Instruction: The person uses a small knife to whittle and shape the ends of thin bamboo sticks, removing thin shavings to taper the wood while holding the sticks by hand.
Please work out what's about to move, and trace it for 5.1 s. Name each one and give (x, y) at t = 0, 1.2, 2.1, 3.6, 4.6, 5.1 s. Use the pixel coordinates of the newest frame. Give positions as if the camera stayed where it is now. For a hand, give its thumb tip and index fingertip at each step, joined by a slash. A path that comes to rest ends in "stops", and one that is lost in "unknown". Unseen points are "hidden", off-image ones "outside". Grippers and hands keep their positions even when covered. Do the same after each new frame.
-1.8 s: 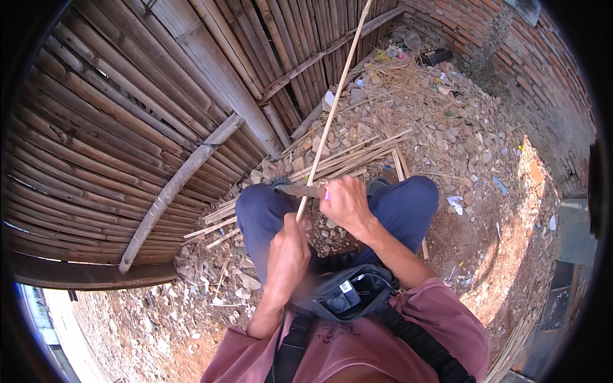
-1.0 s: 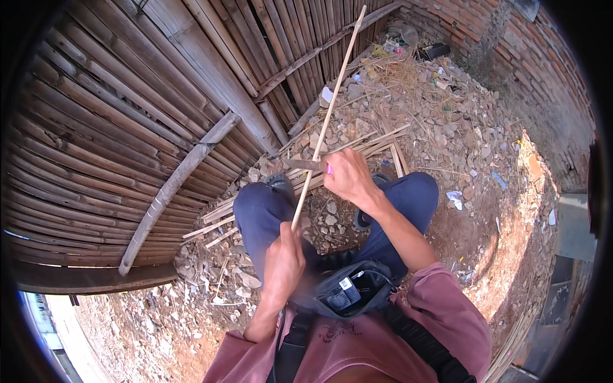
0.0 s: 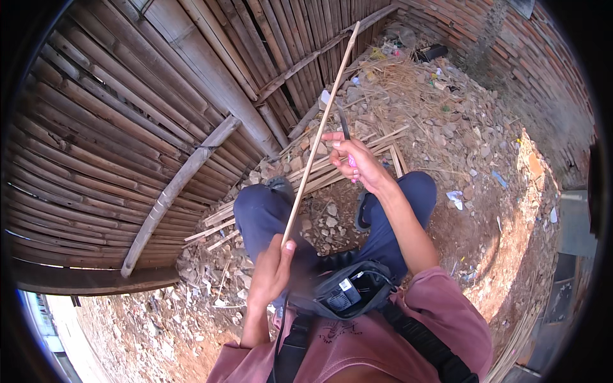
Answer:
long thin bamboo strip: (319, 136) (306, 147) (325, 124) (339, 128) (324, 130) (319, 130)
small knife with pink handle: (348, 139) (330, 182) (302, 227) (307, 228) stops
left hand: (290, 241)/(290, 247) (275, 231)/(292, 250) (286, 230)/(303, 243) (296, 229)/(308, 227) (287, 231)/(304, 214) (288, 231)/(300, 215)
right hand: (337, 145)/(322, 141) (341, 185)/(344, 179) (307, 238)/(317, 225) (309, 237)/(324, 234) (312, 237)/(328, 232) (313, 237)/(331, 235)

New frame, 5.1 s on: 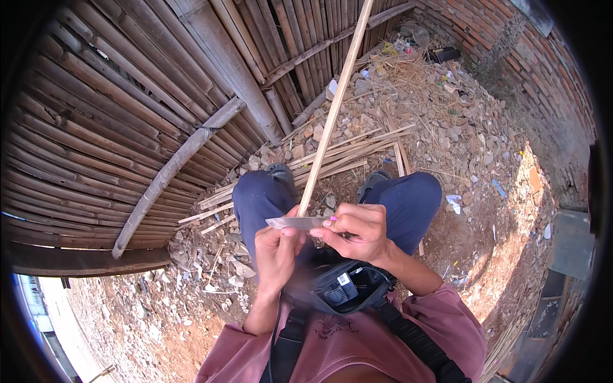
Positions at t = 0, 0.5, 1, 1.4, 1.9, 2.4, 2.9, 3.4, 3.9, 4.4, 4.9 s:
long thin bamboo strip: (331, 120) (330, 121) (342, 122) (330, 120) (329, 122) (332, 119) (329, 121) (320, 120) (333, 125) (335, 124) (343, 128)
small knife with pink handle: (314, 223) (315, 221) (315, 223) (313, 220) (314, 222) (315, 219) (314, 222) (313, 220) (336, 181) (321, 191) (363, 131)
left hand: (291, 223)/(303, 207) (291, 223)/(299, 207) (288, 221)/(300, 221) (287, 220)/(305, 212) (288, 221)/(301, 212) (290, 221)/(302, 222) (291, 218)/(298, 225) (289, 222)/(295, 242) (316, 229)/(299, 238) (311, 223)/(294, 237) (310, 230)/(295, 244)
right hand: (315, 231)/(335, 231) (314, 231)/(332, 231) (316, 230)/(330, 228) (317, 229)/(333, 227) (316, 231)/(333, 230) (315, 226)/(333, 227) (315, 230)/(332, 230) (314, 228)/(331, 228) (336, 191)/(351, 195) (327, 196)/(342, 196) (362, 141)/(379, 151)

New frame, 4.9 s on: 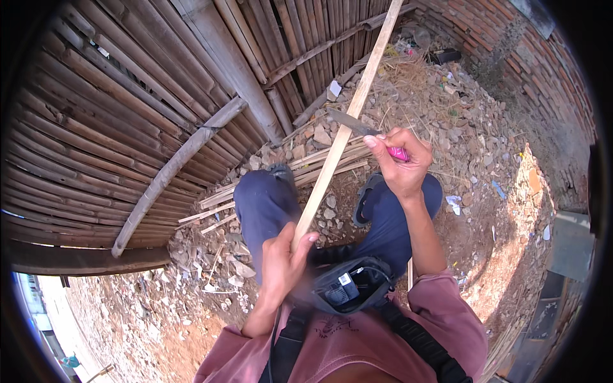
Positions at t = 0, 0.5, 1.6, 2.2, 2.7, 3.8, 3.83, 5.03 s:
long thin bamboo strip: (346, 128) (316, 129) (329, 121) (338, 122) (338, 121) (327, 121) (322, 122) (329, 122)
small knife with pink handle: (366, 131) hidden (313, 222) stops
left hand: (313, 230)/(297, 243) (303, 233)/(296, 235) (297, 222)/(311, 223) (289, 220)/(302, 215) (285, 220)/(291, 244) (282, 223)/(292, 246) (282, 223)/(289, 248) (278, 220)/(299, 245)
right hand: (366, 141)/(382, 152) (382, 124)/(388, 129) (317, 231)/(332, 228) stops

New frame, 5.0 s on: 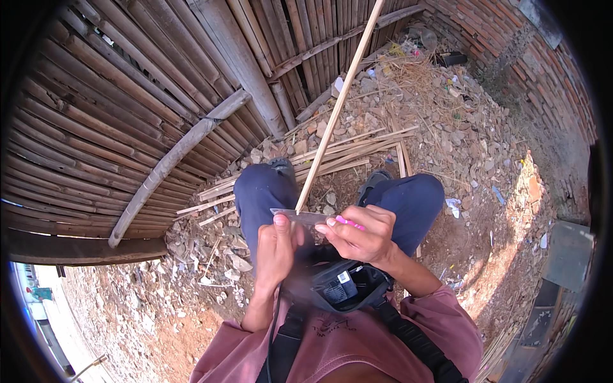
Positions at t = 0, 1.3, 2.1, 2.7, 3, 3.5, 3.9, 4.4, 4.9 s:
long thin bamboo strip: (333, 118) (333, 117) (351, 118) (345, 121) (340, 120) (344, 117) (351, 117) (345, 117) (343, 131)
small knife with pink handle: (318, 219) (315, 216) (319, 216) (349, 168) (324, 205) (321, 215) (321, 217) (319, 218) (365, 172)
left hand: (278, 215)/(298, 241) (300, 217)/(315, 213) (301, 215)/(302, 226) (307, 222)/(307, 217) (310, 220)/(311, 213) (296, 214)/(303, 240) (295, 216)/(301, 227) (290, 215)/(296, 242) (295, 212)/(304, 214)
right hand: (321, 227)/(333, 225) (313, 225)/(332, 212) (316, 225)/(330, 216) (346, 178)/(362, 176) (324, 211)/(338, 203) (319, 224)/(333, 215) (319, 227)/(333, 218) (317, 226)/(330, 217) (355, 183)/(372, 181)

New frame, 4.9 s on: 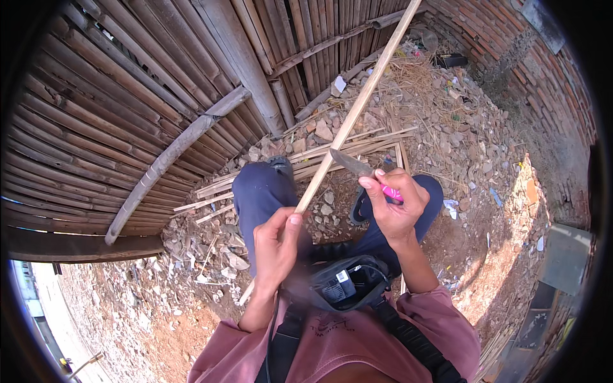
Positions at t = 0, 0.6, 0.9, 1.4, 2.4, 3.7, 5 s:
long thin bamboo strip: (345, 130) (351, 118) (350, 117) (348, 115) (359, 108) (343, 95) (346, 95)
small knife with pink handle: (367, 172) (325, 209) (325, 206) (328, 198) (345, 182) (346, 142) (323, 168)
left hand: (295, 211)/(304, 213) (308, 221)/(311, 221) (308, 218)/(311, 218) (307, 216)/(311, 206) (314, 215)/(312, 213) (310, 216)/(304, 214) (293, 217)/(303, 225)
right hand: (356, 183)/(374, 181) (324, 217)/(339, 210) (323, 216)/(338, 209) (326, 207)/(338, 199) (348, 177)/(342, 164) (353, 137)/(352, 137) (335, 164)/(332, 164)

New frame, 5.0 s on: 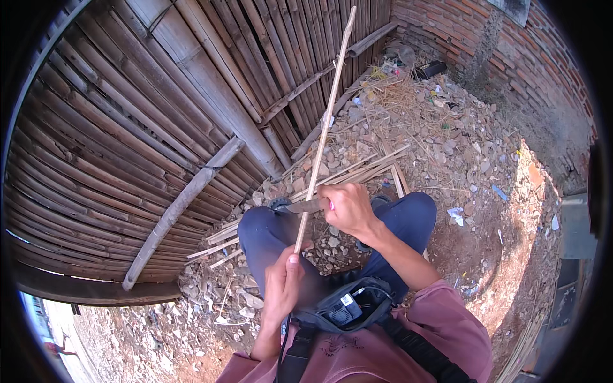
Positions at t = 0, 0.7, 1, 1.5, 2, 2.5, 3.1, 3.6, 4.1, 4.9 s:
long thin bamboo strip: (324, 135) (336, 161) (306, 149) (323, 156) (327, 133) (312, 137) (320, 135) (324, 134) (313, 135) (324, 136)
small knife with pink handle: (315, 205) (362, 115) (370, 137) (340, 166) (325, 201) (320, 221) (316, 231) (317, 233) (320, 235) (323, 237)
left hand: (292, 252)/(304, 258) (300, 270)/(295, 277) (280, 257)/(292, 274) (292, 244)/(311, 249) (295, 235)/(304, 224) (289, 230)/(304, 227) (295, 232)/(298, 218) (294, 234)/(295, 223) (291, 234)/(291, 217) (297, 241)/(296, 220)
right hand: (326, 199)/(324, 200) (365, 130)/(360, 130) (360, 149)/(342, 144) (320, 177)/(304, 183) (324, 208)/(337, 184) (316, 230)/(325, 218) (318, 239)/(323, 229) (321, 242)/(324, 233) (322, 242)/(326, 234) (324, 244)/(330, 238)

